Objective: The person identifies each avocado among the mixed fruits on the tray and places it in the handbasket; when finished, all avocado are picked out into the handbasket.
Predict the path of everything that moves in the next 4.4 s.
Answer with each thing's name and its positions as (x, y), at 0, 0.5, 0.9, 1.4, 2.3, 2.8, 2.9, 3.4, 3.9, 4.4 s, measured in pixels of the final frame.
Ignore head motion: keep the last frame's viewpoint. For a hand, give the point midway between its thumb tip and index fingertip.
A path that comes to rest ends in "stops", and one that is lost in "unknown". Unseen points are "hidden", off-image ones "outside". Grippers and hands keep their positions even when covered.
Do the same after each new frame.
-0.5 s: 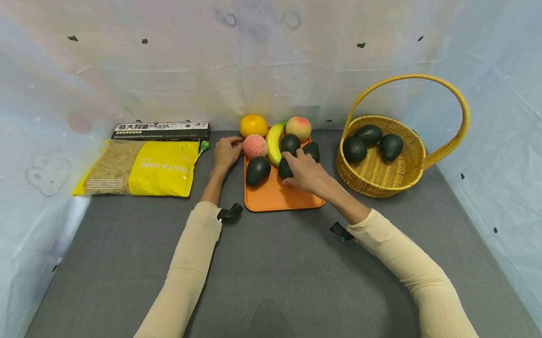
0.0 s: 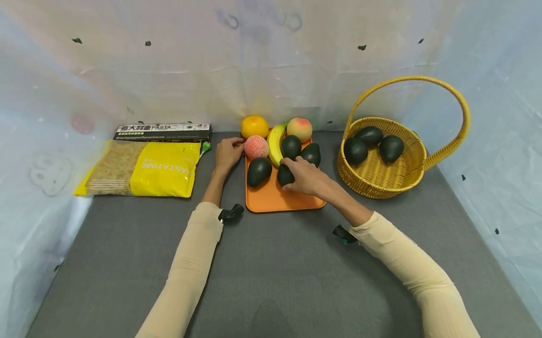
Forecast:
dark green avocado: (288, 174) (291, 172) (300, 166) (314, 161) (384, 149) (398, 165) (398, 167) (395, 169) stops
right hand: (278, 176) (281, 173) (291, 168) (306, 162) (377, 147) (393, 157) (393, 159) (394, 160) (389, 162) (387, 160)

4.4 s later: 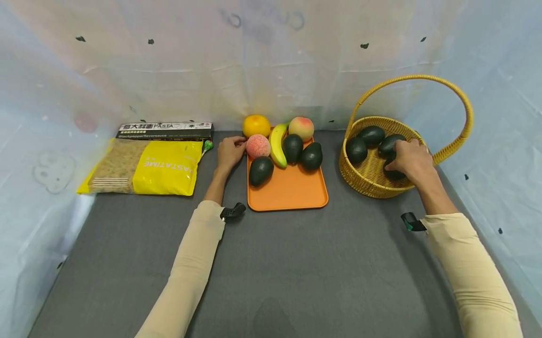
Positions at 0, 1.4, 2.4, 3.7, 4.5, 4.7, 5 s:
right hand: (389, 159) (337, 151) (267, 166) (247, 172) (247, 172) (247, 169) (247, 164)

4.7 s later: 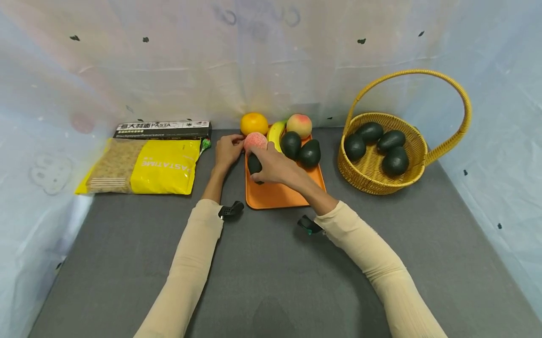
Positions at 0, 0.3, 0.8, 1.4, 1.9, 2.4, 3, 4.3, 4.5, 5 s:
dark green avocado: (256, 165) (257, 161) (265, 154) (292, 141) (316, 134) (336, 131) (360, 129) (376, 145) (375, 145) (376, 152)
right hand: (245, 167) (245, 163) (253, 154) (279, 140) (302, 133) (323, 127) (346, 126) (367, 146) (366, 145) (371, 147)

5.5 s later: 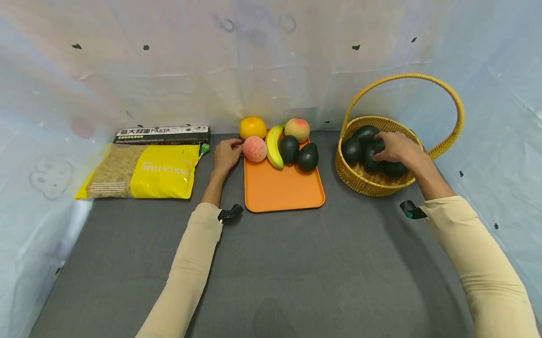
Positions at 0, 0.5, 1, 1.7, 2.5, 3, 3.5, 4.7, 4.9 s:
dark green avocado: (307, 158) (307, 158) (307, 158) (307, 158) (306, 158) (305, 158) (306, 157) (331, 148) (345, 146)
right hand: (373, 149) (369, 146) (351, 143) (316, 145) (299, 156) (295, 159) (297, 161) (323, 152) (336, 149)

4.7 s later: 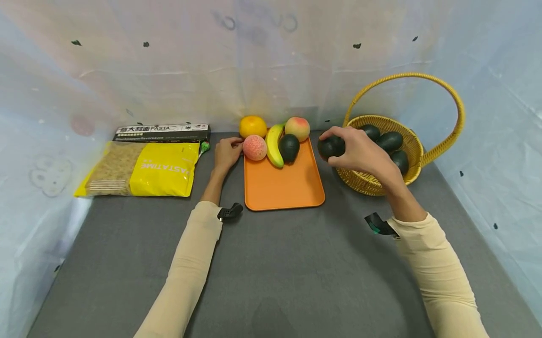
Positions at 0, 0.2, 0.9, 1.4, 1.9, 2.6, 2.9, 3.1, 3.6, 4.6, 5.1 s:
dark green avocado: (331, 147) (345, 145) (363, 161) (362, 167) stops
right hand: (323, 151) (336, 148) (356, 159) (356, 167) (359, 164) (360, 162) (359, 160) (359, 158) (347, 155) (310, 138) (297, 135)

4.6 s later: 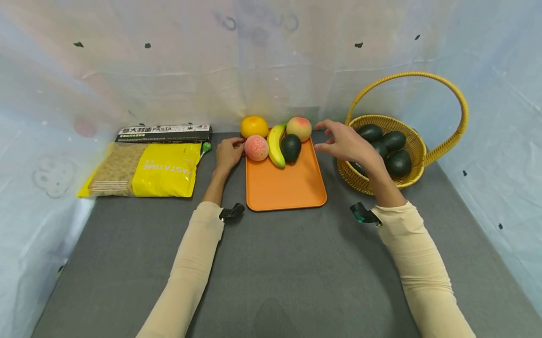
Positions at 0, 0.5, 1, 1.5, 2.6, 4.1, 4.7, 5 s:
dark green avocado: (290, 148) (290, 148) (290, 148) (290, 149) (292, 147) (366, 146) (385, 167) (385, 169)
right hand: (312, 138) (299, 135) (289, 136) (281, 141) (283, 141) (352, 148) (379, 165) (378, 168)

